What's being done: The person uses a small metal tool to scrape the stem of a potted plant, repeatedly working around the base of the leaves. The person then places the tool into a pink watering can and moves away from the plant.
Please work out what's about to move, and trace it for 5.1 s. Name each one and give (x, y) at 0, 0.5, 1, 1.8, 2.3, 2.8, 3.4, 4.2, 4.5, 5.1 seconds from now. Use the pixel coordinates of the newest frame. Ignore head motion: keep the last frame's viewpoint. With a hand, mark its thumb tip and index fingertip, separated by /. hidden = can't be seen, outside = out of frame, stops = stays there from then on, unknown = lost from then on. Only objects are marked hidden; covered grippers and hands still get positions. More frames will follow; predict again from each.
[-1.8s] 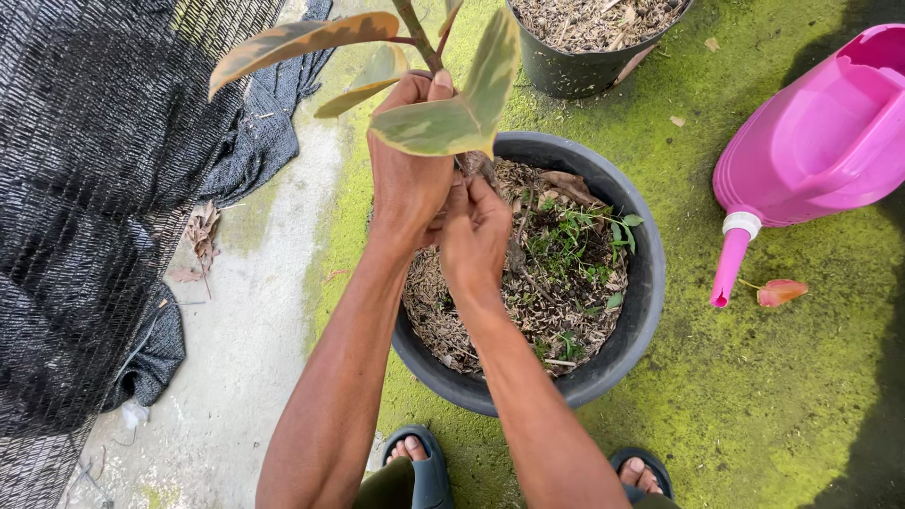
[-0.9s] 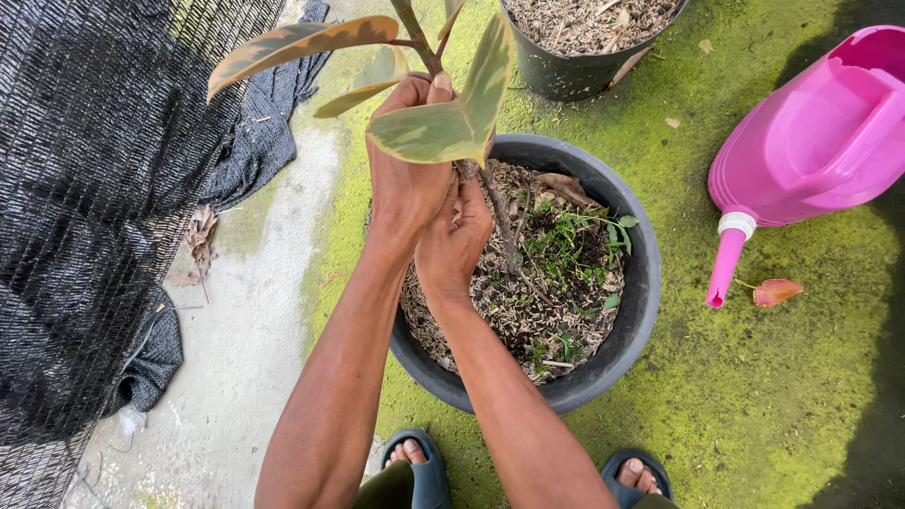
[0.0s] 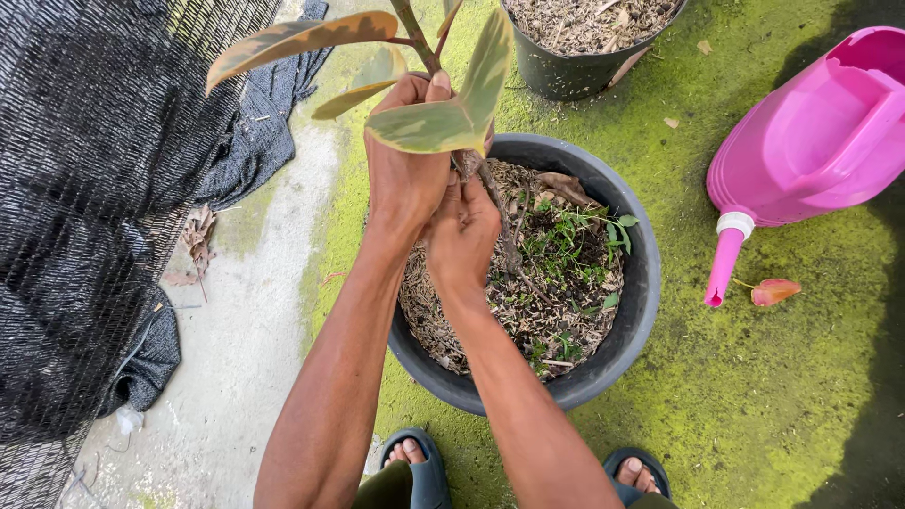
small silver metal tool: (428, 230) hidden hidden hidden (426, 240) (460, 254) (458, 250) (450, 243) (452, 242) (487, 235)
right hand: (448, 169)/(433, 161) (451, 170)/(434, 162) (457, 175)/(435, 171) (448, 171)/(432, 160) (459, 182)/(435, 201) (474, 197)/(444, 213) (468, 192)/(439, 208) (464, 184)/(440, 205) (460, 191)/(437, 202) (476, 191)/(452, 203)

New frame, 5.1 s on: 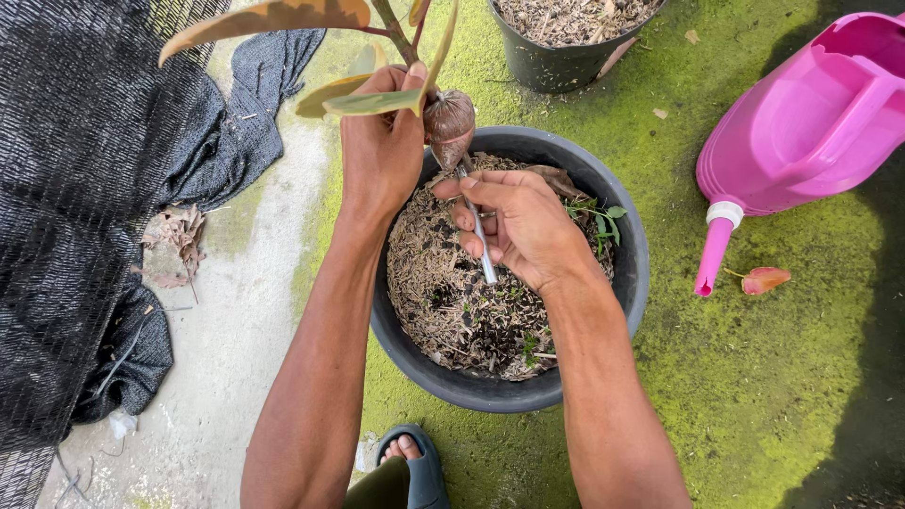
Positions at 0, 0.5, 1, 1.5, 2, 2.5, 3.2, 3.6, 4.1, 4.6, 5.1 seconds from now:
small silver metal tool: (477, 226) (478, 223) (440, 229) (416, 201) hidden hidden hidden (420, 227) hidden hidden hidden
left hand: (418, 67)/(428, 106) (418, 67)/(426, 108) (415, 66)/(424, 104) (429, 66)/(435, 102) (430, 65)/(437, 101) (429, 65)/(435, 105) (432, 62)/(439, 98) (430, 66)/(438, 104) (443, 70)/(447, 105) stops
right hand: (465, 181)/(442, 194) (466, 178)/(444, 193) (443, 183)/(421, 187) (429, 170)/(414, 176) (429, 166)/(417, 151) (426, 166)/(417, 150) (421, 159)/(424, 146) (442, 178)/(422, 182) (416, 169)/(421, 167) (420, 172)/(430, 178) (452, 182)/(437, 184)

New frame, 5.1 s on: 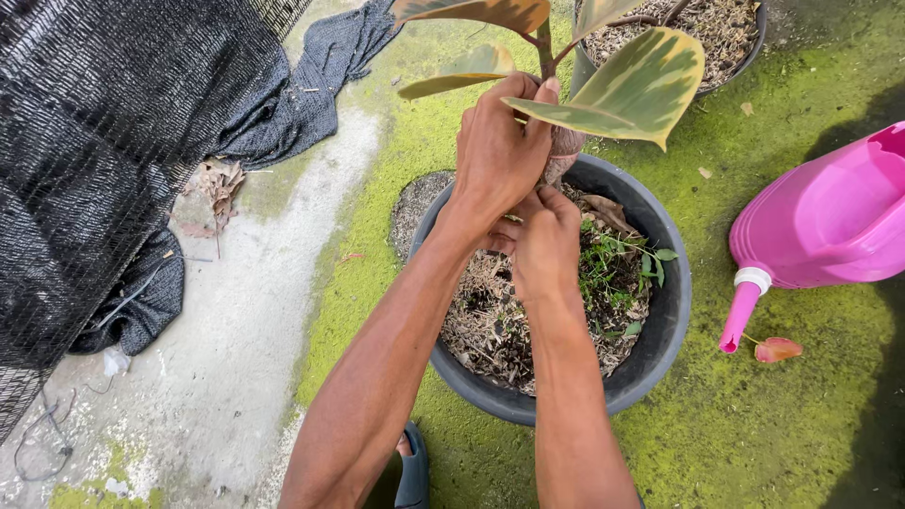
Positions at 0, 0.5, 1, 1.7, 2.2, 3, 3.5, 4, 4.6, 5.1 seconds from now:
small silver metal tool: hidden hidden hidden hidden (523, 257) (690, 252) (693, 210) (706, 161) (537, 252) (521, 240)
variegated rubber plant in dark gray pot: (549, 281) (548, 281) (548, 282) (555, 286) (552, 284) (552, 282) (564, 274) (568, 264) (577, 266) (578, 267)
left hand: (553, 88)/(543, 120) (554, 84)/(539, 120) (551, 86)/(541, 122) (554, 86)/(536, 122) (555, 82)/(543, 114) (546, 87)/(542, 124) (544, 86)/(558, 108) (520, 87)/(538, 103) (504, 81)/(527, 102) (505, 82)/(529, 105)
right hand: (520, 193)/(505, 192) (498, 174)/(499, 179) (502, 172)/(497, 168) (513, 186)/(497, 179) (549, 205)/(517, 219) (656, 254)/(682, 264) (657, 221)/(679, 218) (704, 165)/(703, 159) (538, 220)/(520, 218) (520, 216)/(507, 200)

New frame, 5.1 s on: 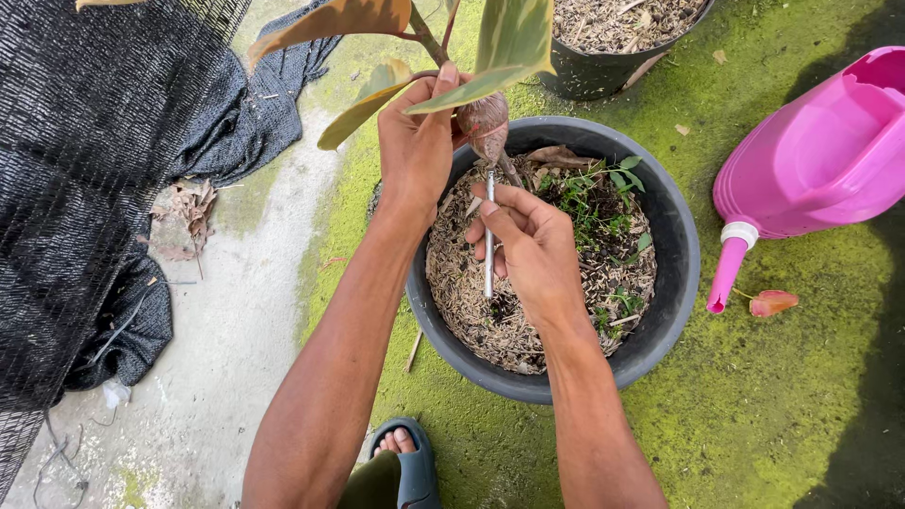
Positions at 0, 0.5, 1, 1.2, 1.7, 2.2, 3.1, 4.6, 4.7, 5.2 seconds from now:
small silver metal tool: (489, 233) (489, 233) (491, 229) (492, 229) (491, 225) (495, 218) (476, 226) (491, 221) (485, 223) (470, 160)
right hand: (484, 209)/(470, 193) (482, 205)/(470, 190) (484, 201)/(471, 184) (484, 198)/(470, 185) (490, 187)/(472, 177) (499, 181)/(471, 178) (485, 181)/(465, 177) (492, 174)/(468, 185) (484, 174)/(463, 185) (462, 163)/(448, 171)

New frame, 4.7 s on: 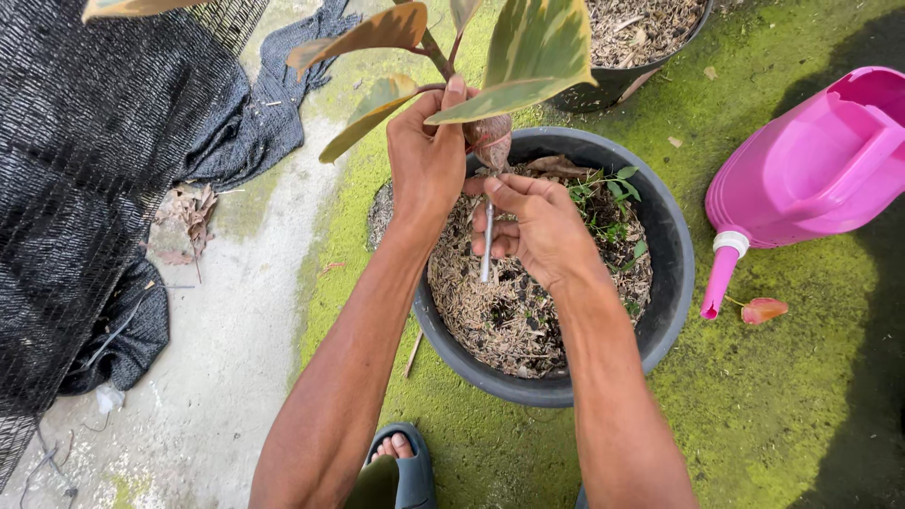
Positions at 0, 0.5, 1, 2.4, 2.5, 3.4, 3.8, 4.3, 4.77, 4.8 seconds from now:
small silver metal tool: (488, 228) (474, 166) (475, 163) (485, 227) (489, 227) (495, 227) (459, 212) (489, 227) (456, 214) (452, 215)
right hand: (488, 180)/(467, 190) (466, 169)/(452, 176) (449, 174)/(451, 174) (486, 175)/(477, 204) (487, 177)/(478, 205) (488, 174)/(481, 204) (473, 172)/(454, 196) (485, 177)/(478, 207) (471, 165)/(456, 186) (469, 163)/(456, 182)

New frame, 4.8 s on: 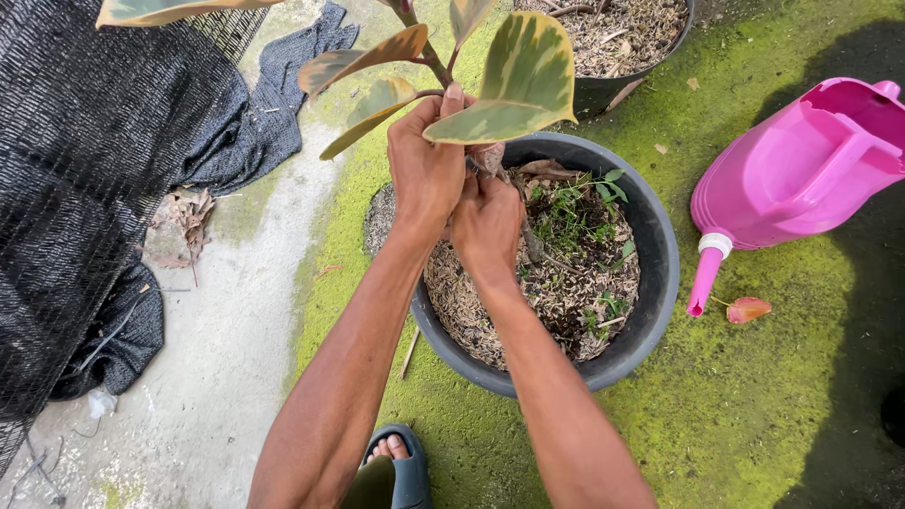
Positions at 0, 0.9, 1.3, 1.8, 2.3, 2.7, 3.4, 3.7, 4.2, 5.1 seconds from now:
small silver metal tool: (450, 219) (454, 223) (456, 228) (480, 232) (458, 229) (467, 229) (467, 226) (472, 225) (489, 224) (480, 226)
left hand: (457, 90)/(479, 114) (458, 89)/(478, 113) (460, 91)/(477, 116) (457, 91)/(477, 115) (452, 90)/(471, 114) (456, 89)/(473, 114) (450, 82)/(470, 102) stops
right hand: (467, 169)/(453, 187) (475, 174)/(454, 194) (478, 176)/(464, 199) (483, 178)/(474, 211) (477, 174)/(457, 203) (480, 185)/(460, 191) (473, 182)/(456, 193) (477, 179)/(460, 196) stops

